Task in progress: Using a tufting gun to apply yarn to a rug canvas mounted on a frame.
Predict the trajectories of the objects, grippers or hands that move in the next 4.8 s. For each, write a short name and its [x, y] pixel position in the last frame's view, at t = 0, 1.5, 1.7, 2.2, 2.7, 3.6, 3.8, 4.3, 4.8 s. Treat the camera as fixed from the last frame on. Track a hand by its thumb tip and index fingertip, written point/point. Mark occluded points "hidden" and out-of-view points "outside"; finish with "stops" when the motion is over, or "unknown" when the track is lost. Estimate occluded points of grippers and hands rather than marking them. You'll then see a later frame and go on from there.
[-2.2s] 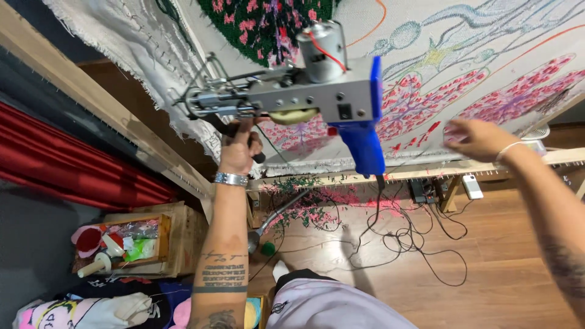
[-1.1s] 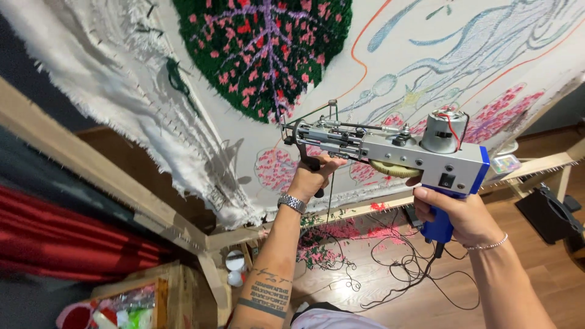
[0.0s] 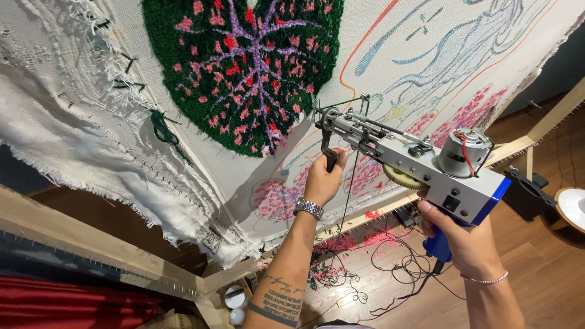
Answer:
silver and blue tufting gun: [411, 164] [415, 164] [412, 162] [402, 160] [368, 163] [371, 160] [373, 159] [388, 159] [425, 174]
left hand: [346, 153]/[346, 155] [345, 157]/[346, 157] [344, 156]/[345, 156] [340, 149]/[340, 151] [316, 142]/[309, 147] [312, 136]/[294, 142] [313, 135]/[297, 138] [327, 139]/[322, 142] [366, 161]/[370, 164]
right hand: [424, 204]/[429, 198] [430, 203]/[435, 201] [428, 201]/[431, 198] [415, 201]/[422, 196] [374, 213]/[380, 197] [379, 216]/[381, 204] [381, 216]/[383, 206] [399, 217]/[400, 202] [441, 232]/[443, 218]

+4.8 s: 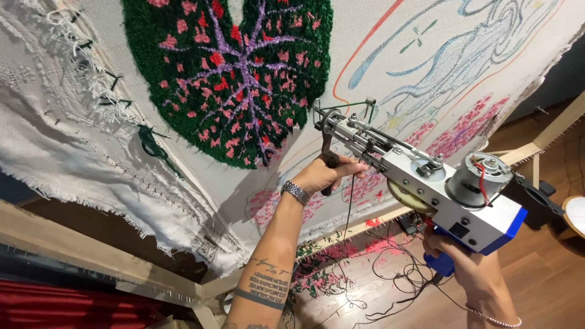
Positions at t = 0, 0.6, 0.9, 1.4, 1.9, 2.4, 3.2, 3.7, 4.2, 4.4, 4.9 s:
silver and blue tufting gun: [419, 181] [404, 181] [401, 177] [372, 166] [373, 162] [376, 163] [419, 175] [413, 177] [404, 173] [389, 168] [373, 166]
left hand: [360, 167]/[365, 170] [352, 178]/[349, 181] [351, 177]/[347, 179] [336, 153]/[333, 153] [334, 147]/[327, 145] [336, 146]/[329, 144] [356, 159]/[361, 158] [359, 172]/[363, 173] [358, 168]/[356, 172] [350, 159]/[346, 162] [333, 150]/[328, 148]
right hand: [434, 241]/[436, 226] [422, 235]/[423, 222] [418, 231]/[419, 218] [385, 215]/[395, 196] [379, 215]/[379, 204] [386, 219]/[388, 208] [440, 234]/[439, 219] [433, 234]/[432, 221] [423, 227]/[418, 211] [406, 222]/[404, 204] [382, 218]/[386, 208]

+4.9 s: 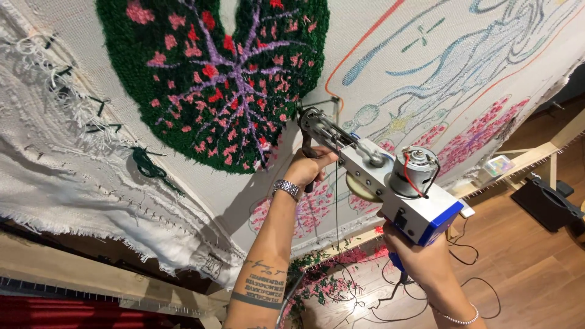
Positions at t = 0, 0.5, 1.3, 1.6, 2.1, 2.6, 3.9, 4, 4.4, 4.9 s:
silver and blue tufting gun: [377, 174] [380, 173] [427, 185] [437, 189] [421, 186] [413, 181] [379, 176] [379, 175] [387, 175] [430, 188]
left hand: [335, 158]/[330, 156] [336, 156]/[332, 155] [353, 177]/[365, 169] [367, 177]/[365, 167] [365, 183]/[361, 186] [363, 182]/[354, 186] [337, 158]/[336, 159] [338, 157]/[336, 158] [340, 158]/[335, 155] [362, 174]/[372, 174]
right hand: [387, 230]/[391, 219] [391, 232]/[393, 221] [449, 247]/[446, 230] [462, 252]/[456, 234] [448, 244]/[444, 229] [436, 241]/[429, 221] [389, 234]/[394, 221] [391, 233]/[394, 220] [401, 232]/[402, 220] [451, 252]/[445, 231]

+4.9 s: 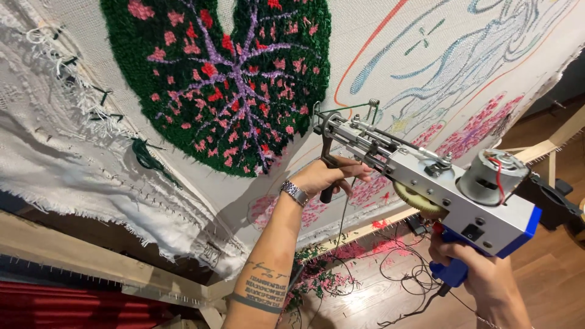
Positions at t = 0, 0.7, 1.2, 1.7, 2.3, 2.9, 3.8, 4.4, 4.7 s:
silver and blue tufting gun: [426, 184] [418, 183] [406, 178] [371, 169] [375, 171] [410, 177] [436, 186] [422, 182] [418, 179]
left hand: [359, 169]/[369, 169] [360, 181]/[364, 183] [358, 173]/[355, 177] [334, 150]/[329, 151] [332, 148]/[328, 150] [343, 163]/[346, 156] [370, 183]/[369, 181] [359, 179]/[363, 176] [357, 174]/[359, 174]
right hand: [446, 247]/[441, 227] [439, 247]/[429, 227] [425, 238]/[419, 219] [385, 227]/[392, 210] [386, 230]/[391, 215] [430, 236]/[424, 216] [459, 252]/[441, 227] [442, 244]/[432, 226] [436, 241]/[428, 225]

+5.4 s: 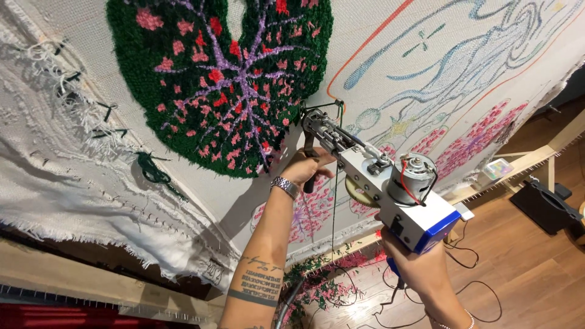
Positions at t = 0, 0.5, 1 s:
silver and blue tufting gun: [373, 179] [379, 181] [411, 186]
left hand: [334, 157]/[333, 156] [336, 155]/[337, 157] [348, 169]/[353, 166]
right hand: [384, 237]/[392, 225] [390, 241]/[392, 228] [429, 247]/[428, 228]

